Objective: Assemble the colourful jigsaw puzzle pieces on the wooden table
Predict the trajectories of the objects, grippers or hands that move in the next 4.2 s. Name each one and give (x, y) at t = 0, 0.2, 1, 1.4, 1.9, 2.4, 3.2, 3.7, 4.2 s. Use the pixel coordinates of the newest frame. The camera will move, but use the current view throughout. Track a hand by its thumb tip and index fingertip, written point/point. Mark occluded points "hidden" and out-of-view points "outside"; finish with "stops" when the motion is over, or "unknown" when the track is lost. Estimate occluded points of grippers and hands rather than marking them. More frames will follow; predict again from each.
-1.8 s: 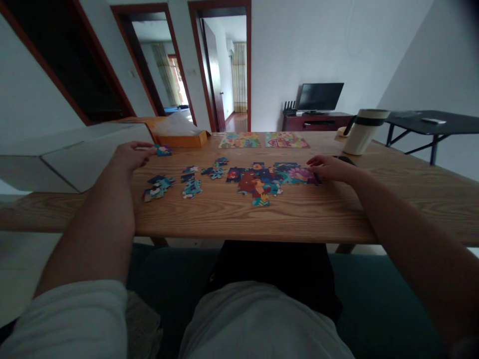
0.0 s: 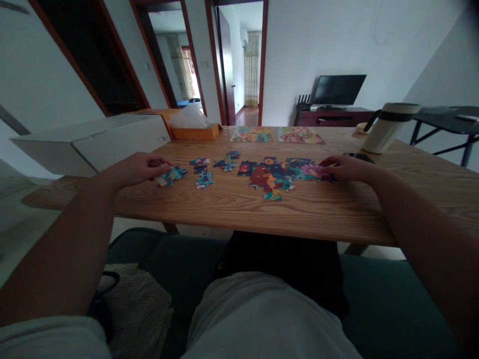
teal, white and orange puzzle piece: (165, 179) (179, 185) hidden hidden hidden (180, 184) stops
turquoise puzzle piece: (201, 170) (201, 170) (208, 172) (211, 173) (239, 160) (299, 182) stops
left hand: (172, 173)/(172, 170) (188, 182)/(187, 179) (211, 188)/(211, 180) (207, 184)/(212, 161) (237, 172)/(241, 148) (289, 186)/(290, 178) (287, 190)/(291, 186) (286, 190)/(291, 185) (291, 190)/(301, 180)
right hand: (317, 170)/(319, 171) (316, 170)/(318, 172) (315, 170)/(318, 172) (315, 170)/(317, 172) (308, 160)/(306, 160) (298, 178)/(292, 176) (296, 179)/(295, 179) (303, 191)/(296, 182) (311, 164)/(310, 164)

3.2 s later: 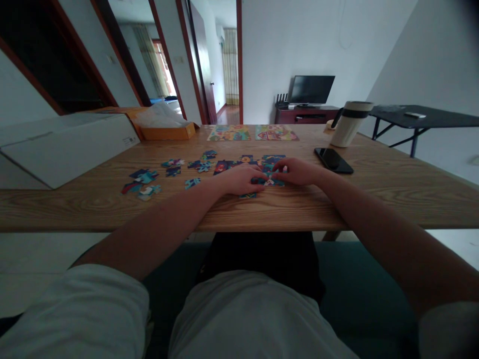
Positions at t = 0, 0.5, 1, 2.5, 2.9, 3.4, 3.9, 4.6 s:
purple puzzle piece with white flower: (174, 164) (174, 164) (174, 164) hidden hidden hidden (189, 156) (272, 156)
left hand: (264, 188)/(268, 183) (263, 188)/(268, 183) (267, 187)/(277, 177) (188, 167)/(183, 156) (192, 167)/(187, 156) (191, 168)/(190, 155) (195, 150)/(193, 142) (268, 152)/(263, 147)
right hand: (272, 177)/(272, 177) (279, 188)/(273, 180) (285, 162)/(285, 161) (295, 175)/(290, 167) (295, 176)/(289, 167) (295, 175)/(290, 167) (289, 170)/(288, 166) (272, 162)/(282, 169)

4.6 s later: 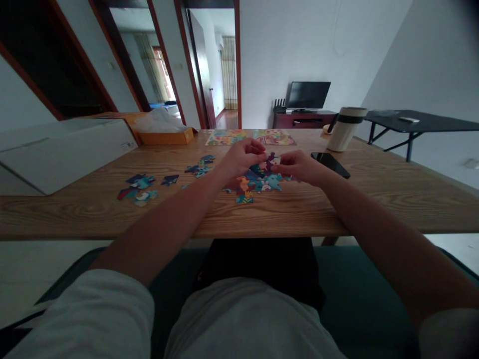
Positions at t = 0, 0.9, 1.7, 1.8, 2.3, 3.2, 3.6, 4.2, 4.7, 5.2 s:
purple puzzle piece with white flower: (270, 162) (274, 174) (266, 178) (267, 179) (280, 193) stops
purple and green puzzle piece: hidden (264, 173) (253, 177) (254, 179) (264, 187) (264, 188) (266, 189) (265, 189) (261, 176) (264, 175)
left hand: (266, 158)/(261, 152) (269, 188)/(269, 173) (259, 192)/(253, 180) (260, 194)/(255, 181) (271, 205)/(271, 186) (273, 203)/(272, 190) (276, 206)/(273, 191) (275, 203)/(275, 192) (257, 173)/(265, 172) (259, 170)/(269, 167)
right hand: (270, 168)/(280, 175) (278, 178)/(278, 177) (279, 171)/(279, 169) (278, 174)/(278, 173) (281, 193)/(292, 194) (278, 195)/(290, 192) (277, 192)/(290, 190) (277, 181)/(290, 182) (279, 167)/(288, 172) (271, 179)/(272, 183)

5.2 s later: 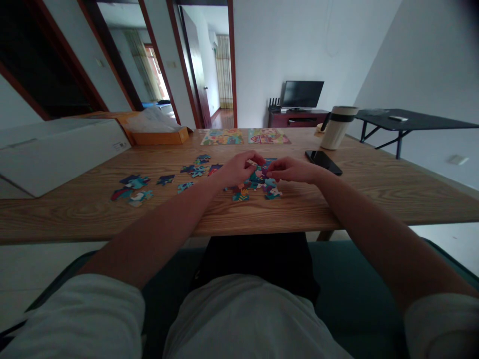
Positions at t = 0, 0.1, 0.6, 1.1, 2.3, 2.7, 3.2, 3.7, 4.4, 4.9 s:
purple and green puzzle piece: (259, 173) (260, 173) (263, 170) (263, 180) (262, 190) (261, 189) (189, 122) (222, 172) (157, 158) (156, 173)
left hand: (254, 168)/(263, 165) (254, 168)/(264, 165) (259, 173)/(256, 165) (258, 187)/(258, 178) (259, 202)/(261, 193) (256, 197)/(257, 190) (189, 130)/(192, 128) (221, 169)/(221, 166) (159, 154)/(156, 151) (141, 186)/(143, 177)

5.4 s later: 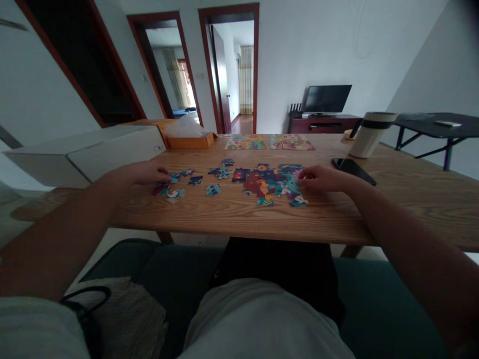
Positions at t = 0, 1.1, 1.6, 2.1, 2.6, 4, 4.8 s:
navy puzzle piece with green leaves: hidden hidden hidden (226, 162) (223, 161) (281, 194) (248, 198)

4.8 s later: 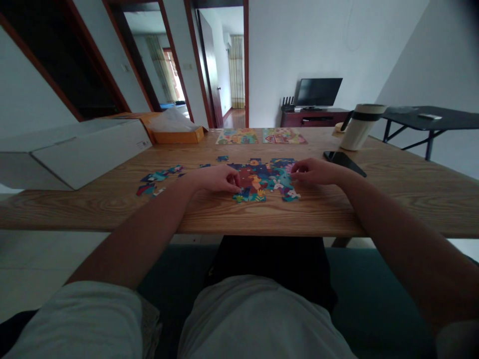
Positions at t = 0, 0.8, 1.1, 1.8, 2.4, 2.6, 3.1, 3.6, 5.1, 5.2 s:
navy puzzle piece with green leaves: (240, 194) (240, 193) (240, 193) (197, 196) (177, 194) (177, 195) (187, 188) (273, 163) stops
left hand: (240, 194)/(237, 190) (241, 205)/(244, 191) (241, 206)/(243, 190) (197, 208)/(202, 193) (178, 205)/(182, 191) (175, 205)/(179, 191) (194, 196)/(200, 182) (275, 166)/(273, 162) (275, 168)/(269, 166) (274, 167)/(269, 166)
right hand: (289, 177)/(291, 179) (290, 178)/(291, 178) (290, 178)/(291, 179) (290, 178)/(291, 180) (289, 179)/(292, 181) (289, 178)/(292, 180) (289, 178)/(291, 180) (281, 170)/(277, 172) (276, 169)/(283, 169) (276, 168)/(283, 169)

